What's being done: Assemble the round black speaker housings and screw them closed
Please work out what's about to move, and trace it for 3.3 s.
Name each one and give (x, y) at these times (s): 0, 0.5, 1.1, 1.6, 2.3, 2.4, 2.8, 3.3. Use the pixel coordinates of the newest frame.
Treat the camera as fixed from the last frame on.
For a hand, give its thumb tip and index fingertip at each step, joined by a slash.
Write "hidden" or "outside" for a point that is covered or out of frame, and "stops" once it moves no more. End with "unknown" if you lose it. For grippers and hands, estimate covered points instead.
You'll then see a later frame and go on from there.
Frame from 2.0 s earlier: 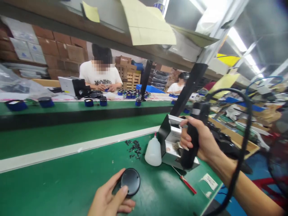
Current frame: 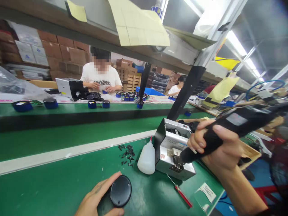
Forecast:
black electric screwdriver: (223, 132) (196, 144) (129, 135) (123, 143) (198, 130) (193, 133) (150, 149) (215, 138)
right hand: (211, 127)/(203, 129) (190, 126)/(180, 130) (115, 131)/(117, 136) (93, 163)/(106, 162) (188, 121)/(187, 127) (183, 122)/(182, 130) (142, 152)/(136, 157) (206, 127)/(200, 131)

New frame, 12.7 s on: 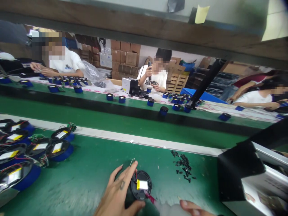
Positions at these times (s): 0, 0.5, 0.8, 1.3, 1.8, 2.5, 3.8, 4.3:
white glue bottle with red tip: hidden hidden hidden (207, 175) (214, 183) stops
round silver circuit board: (133, 165) (133, 163) (132, 164) (132, 167) (127, 168) (126, 171) (130, 170) (129, 169)
small black plastic switch cap: hidden hidden hidden hidden hidden hidden (162, 158) (140, 157)

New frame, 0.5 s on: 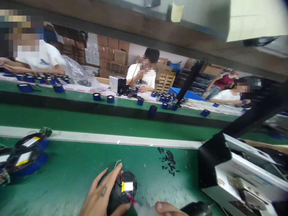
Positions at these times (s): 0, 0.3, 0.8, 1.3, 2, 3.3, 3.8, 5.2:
white glue bottle with red tip: hidden hidden (188, 169) (193, 176) stops
round silver circuit board: (118, 166) (117, 168) (116, 170) (111, 172) (109, 177) (114, 174) stops
small black plastic switch cap: hidden hidden hidden hidden hidden (145, 158) (125, 159) (120, 163)

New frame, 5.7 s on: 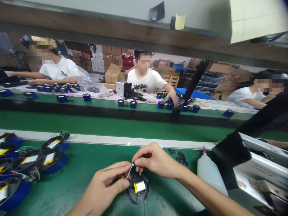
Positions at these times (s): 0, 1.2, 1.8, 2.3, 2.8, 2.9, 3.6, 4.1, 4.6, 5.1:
open round black speaker housing with battery: (139, 188) (139, 188) (140, 189) (141, 190) (136, 191) (135, 193) (134, 195) (135, 195) (135, 195) (138, 195)
round silver circuit board: (130, 172) (130, 175) (144, 177) (147, 183) (145, 188) (144, 192) (139, 194) (139, 192) stops
left hand: (131, 182)/(132, 169) (125, 170)/(128, 165) (131, 185)/(137, 186) (138, 182)/(142, 177) (137, 189)/(134, 176) (136, 189)/(133, 183) (127, 193)/(139, 180) (132, 206)/(143, 182) (136, 211)/(143, 183) (136, 204)/(144, 191)
right hand: (134, 163)/(132, 167) (134, 180)/(134, 170) (149, 184)/(141, 175) (153, 189)/(145, 178) (154, 193)/(144, 183) (154, 196)/(142, 185) (148, 196)/(139, 190) (147, 195)/(139, 188) (146, 196)/(137, 189) (150, 197)/(138, 189)

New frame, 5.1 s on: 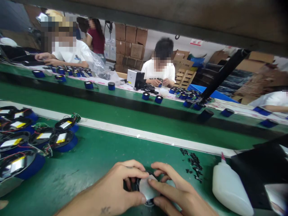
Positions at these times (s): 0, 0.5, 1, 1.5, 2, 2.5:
left hand: (145, 199)/(153, 188) (145, 198)/(150, 179) (148, 188)/(150, 171) (149, 178)/(143, 170) (148, 177)/(145, 172) (147, 180)/(144, 175)
right hand: (159, 195)/(146, 183) (154, 195)/(145, 179) (156, 196)/(148, 180) (152, 200)/(145, 178) (154, 187)/(153, 174) (152, 181)/(152, 180)

